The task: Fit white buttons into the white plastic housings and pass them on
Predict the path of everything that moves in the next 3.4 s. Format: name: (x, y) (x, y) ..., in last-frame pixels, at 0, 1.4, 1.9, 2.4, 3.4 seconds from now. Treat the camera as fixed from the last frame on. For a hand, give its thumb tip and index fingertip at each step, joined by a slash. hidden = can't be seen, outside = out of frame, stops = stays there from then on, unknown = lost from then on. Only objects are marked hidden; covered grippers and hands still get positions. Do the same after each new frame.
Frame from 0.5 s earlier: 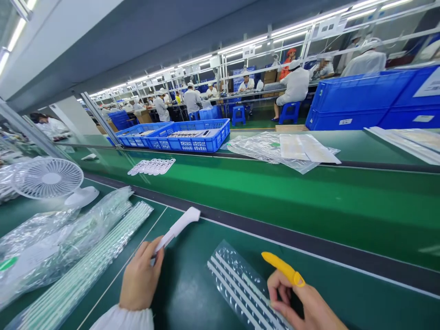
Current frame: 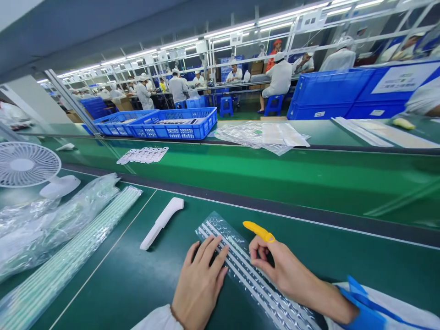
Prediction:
left hand: (224, 263)/(231, 246) (219, 257)/(222, 236) (215, 253)/(218, 233) (226, 262)/(230, 242) unknown

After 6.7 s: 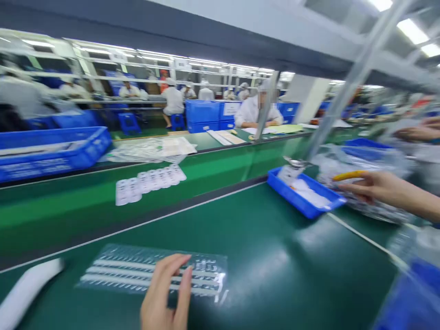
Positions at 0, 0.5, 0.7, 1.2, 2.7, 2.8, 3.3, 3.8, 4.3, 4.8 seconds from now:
white plastic housing: (26, 290) (26, 290) (26, 290) (26, 290) (26, 290) (26, 290) outside (124, 253) (136, 259) (138, 259)
clear sheet of round stickers with white strips: (153, 273) (153, 273) (146, 286) (125, 307) (135, 298) (132, 299) (94, 296) stops
left hand: (187, 272)/(190, 262) (91, 269)/(83, 269) (98, 269)/(97, 273) (114, 271)/(121, 282) (122, 274)/(135, 276) (114, 277)/(127, 279) (2, 329)/outside (118, 273)/(133, 248) (141, 274)/(140, 256) (141, 275)/(140, 255)
right hand: (334, 185)/(336, 188) (157, 238)/(152, 246) (155, 247)/(151, 260) (133, 262)/(132, 270) (142, 253)/(143, 263) (142, 244)/(141, 253) (141, 224)/(145, 230) (158, 219)/(162, 226) (169, 232)/(175, 244) (167, 215)/(168, 224)

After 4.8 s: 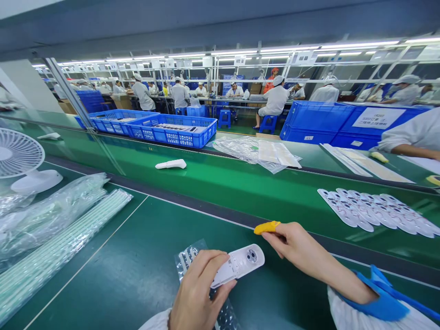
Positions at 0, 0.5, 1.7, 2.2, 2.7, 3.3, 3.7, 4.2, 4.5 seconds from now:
white plastic housing: (236, 266) (232, 258) (262, 288) (289, 181) (298, 187) (329, 204) (379, 218) stops
white plastic housing: (170, 164) (170, 164) (170, 164) (170, 164) (170, 164) (170, 164) (238, 178) (208, 212) (203, 231)
clear sheet of round stickers with white strips: (192, 259) (192, 259) (192, 259) (196, 256) (201, 253) (208, 260) (212, 262) (218, 271) (217, 276)
left hand: (225, 275)/(231, 257) (221, 267)/(222, 250) (181, 244)/(182, 239) unknown
right hand: (263, 231)/(258, 239) (246, 255)/(240, 242) (280, 262)/(281, 236) (284, 196)/(282, 192) (293, 196)/(297, 193) (312, 200)/(313, 197) (249, 178)/(249, 172) (224, 218)/(222, 210) (225, 223)/(222, 224)

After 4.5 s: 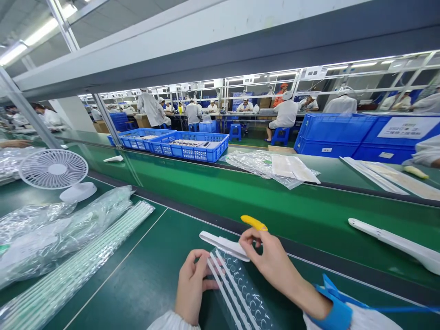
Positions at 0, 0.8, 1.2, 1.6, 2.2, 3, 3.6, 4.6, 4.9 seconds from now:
white plastic housing: (224, 245) (222, 252) (222, 252) (222, 252) (222, 252) (235, 261) (238, 272) (242, 274) (241, 271)
clear sheet of round stickers with white strips: (239, 293) (237, 301) (238, 308) (241, 310) (228, 318) stops
left hand: (210, 247)/(209, 256) (231, 266)/(228, 271) (235, 272)/(232, 283) (235, 277)/(232, 285) (210, 298)/(209, 299) (219, 254)/(220, 258) (224, 262)/(224, 266) (226, 263)/(227, 273) (222, 259)/(225, 270)
right hand: (242, 239)/(240, 240) (239, 264)/(234, 272) (237, 268)/(234, 278) (242, 270)/(238, 281) (250, 248)/(250, 259) (264, 252)/(271, 269) (269, 267)/(270, 281) (280, 271)/(280, 286) (272, 291)/(249, 240)

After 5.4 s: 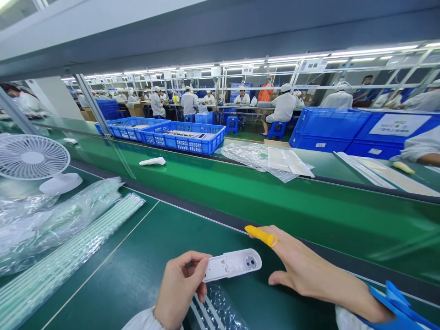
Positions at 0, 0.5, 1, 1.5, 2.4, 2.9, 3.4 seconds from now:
white plastic housing: (232, 264) (233, 269) (237, 259) (272, 209) outside stops
clear sheet of round stickers with white strips: (217, 310) (217, 310) (215, 308) (227, 297) (230, 290) (232, 295) (234, 297)
left hand: (214, 254)/(214, 260) (174, 244)/(197, 244) (203, 276)/(204, 276) (204, 256)/(202, 249) (225, 262)/(222, 269) (229, 267)/(227, 278) (232, 271)/(228, 280)
right hand: (272, 276)/(247, 231) (259, 262)/(255, 242) (270, 254)/(263, 235) (283, 216)/(280, 203) (238, 260)/(233, 261) (231, 264)/(229, 275) (235, 266)/(234, 279)

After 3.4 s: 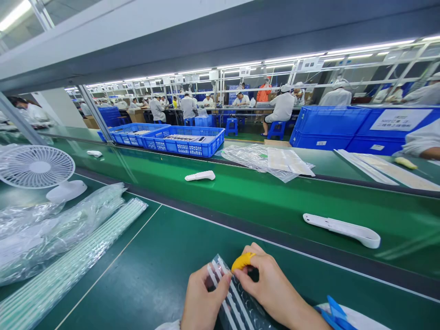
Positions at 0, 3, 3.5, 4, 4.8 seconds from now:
white plastic housing: (200, 176) (251, 278) (252, 278) (253, 278) (258, 291)
clear sheet of round stickers with white strips: (237, 298) (234, 307) (234, 307) (234, 307) (217, 277)
right hand: (237, 267)/(237, 280) (280, 271)/(278, 283) (286, 268)/(292, 283) (278, 280)/(267, 261) (303, 300)/(274, 258)

